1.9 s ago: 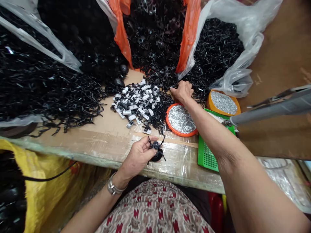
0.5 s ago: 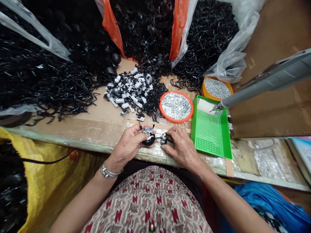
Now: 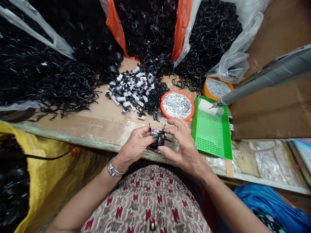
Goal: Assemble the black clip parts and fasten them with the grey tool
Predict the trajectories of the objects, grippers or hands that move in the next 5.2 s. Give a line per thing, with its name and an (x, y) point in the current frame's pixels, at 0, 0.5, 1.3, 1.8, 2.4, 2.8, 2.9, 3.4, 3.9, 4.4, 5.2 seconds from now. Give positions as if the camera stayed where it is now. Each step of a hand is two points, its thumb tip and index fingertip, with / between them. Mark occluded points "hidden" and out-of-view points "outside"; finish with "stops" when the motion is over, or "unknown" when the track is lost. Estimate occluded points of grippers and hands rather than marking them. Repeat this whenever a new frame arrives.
black plastic body with legs: (155, 138) (157, 140) (155, 141) (153, 140) (153, 141) (151, 138) (149, 136) (154, 137) (156, 135) (156, 137) (159, 162)
left hand: (161, 138)/(161, 132) (160, 141)/(168, 132) (153, 128)/(165, 129) (152, 128)/(163, 130) (155, 131)/(162, 132) (154, 138)/(154, 133) (151, 134)/(150, 134) (156, 134)/(154, 134) (160, 134)/(154, 131) (161, 142)/(158, 128) (160, 163)/(170, 145)
right hand: (160, 147)/(161, 132) (160, 146)/(161, 132) (159, 147)/(157, 131) (159, 146)/(158, 131) (158, 147)/(158, 132) (159, 140)/(159, 128) (163, 137)/(164, 129) (154, 144)/(154, 135) (165, 140)/(162, 142) (171, 142)/(174, 134) (169, 163)/(160, 161)

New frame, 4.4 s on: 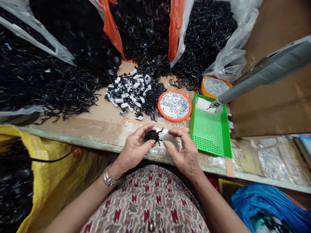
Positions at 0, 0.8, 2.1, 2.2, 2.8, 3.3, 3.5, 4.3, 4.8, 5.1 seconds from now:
black plastic body with legs: (152, 137) (154, 160) (157, 177) (162, 166) (171, 134) (167, 142) (169, 146) (178, 152) stops
grey electric screwdriver: (266, 71) (266, 71) (266, 71) (266, 71) (266, 71) (266, 71) (266, 71) (289, 122) (292, 135) (290, 137)
left hand: (157, 141)/(155, 127) (156, 161)/(167, 144) (155, 185)/(171, 180) unknown
right hand: (167, 141)/(169, 133) (163, 161)/(154, 159) (166, 191)/(167, 189) (171, 175)/(171, 176) (172, 133)/(175, 140) (233, 120)/(254, 109) (245, 95)/(267, 81) (232, 119)/(236, 122) (243, 124)/(243, 128) (244, 125)/(244, 130)

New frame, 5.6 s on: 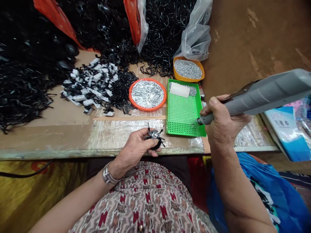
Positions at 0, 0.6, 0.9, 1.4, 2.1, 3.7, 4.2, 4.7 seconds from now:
grey electric screwdriver: (258, 99) (217, 108) (209, 107) (211, 109) (252, 110) hidden (179, 99) (210, 109)
right hand: (211, 97)/(213, 101) (168, 114)/(174, 110) (162, 114)/(168, 115) (158, 121)/(169, 124) (214, 102)/(213, 107) (163, 113)/(166, 111) (144, 123)/(151, 120) (159, 117)/(167, 121)

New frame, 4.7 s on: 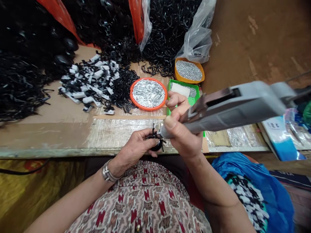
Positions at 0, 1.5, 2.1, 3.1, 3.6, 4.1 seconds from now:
grey electric screwdriver: (226, 111) (249, 112) (263, 109) (219, 129) hidden hidden
right hand: (166, 118)/(172, 121) (216, 102)/(214, 108) (222, 98)/(221, 106) (166, 128)/(170, 125) (144, 165)/(149, 143) (144, 152)/(156, 143)

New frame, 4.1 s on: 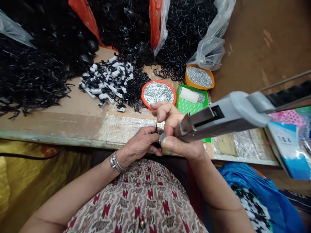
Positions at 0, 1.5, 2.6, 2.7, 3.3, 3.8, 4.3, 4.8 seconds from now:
grey electric screwdriver: (216, 120) (219, 34) stops
small white and black clip part: (121, 109) (121, 109) (115, 110) (116, 112) (131, 121) (132, 122) (135, 122) (133, 125)
small silver metal pin: hidden hidden hidden (157, 96) (136, 117) (137, 118) (137, 119) hidden
left hand: (169, 137)/(167, 137) (91, 146)/(91, 135) (114, 113)/(115, 107) (113, 115)/(118, 111) (131, 121)/(131, 117) (132, 121)/(134, 118) (135, 121)/(135, 118) (133, 124)/(136, 119)
right hand: (159, 147)/(168, 140) (161, 98)/(161, 93) (159, 97)/(158, 97) (159, 96)/(157, 95) (138, 118)/(141, 115) (139, 118)/(141, 118) (140, 120)/(139, 120) (137, 122)/(135, 122)

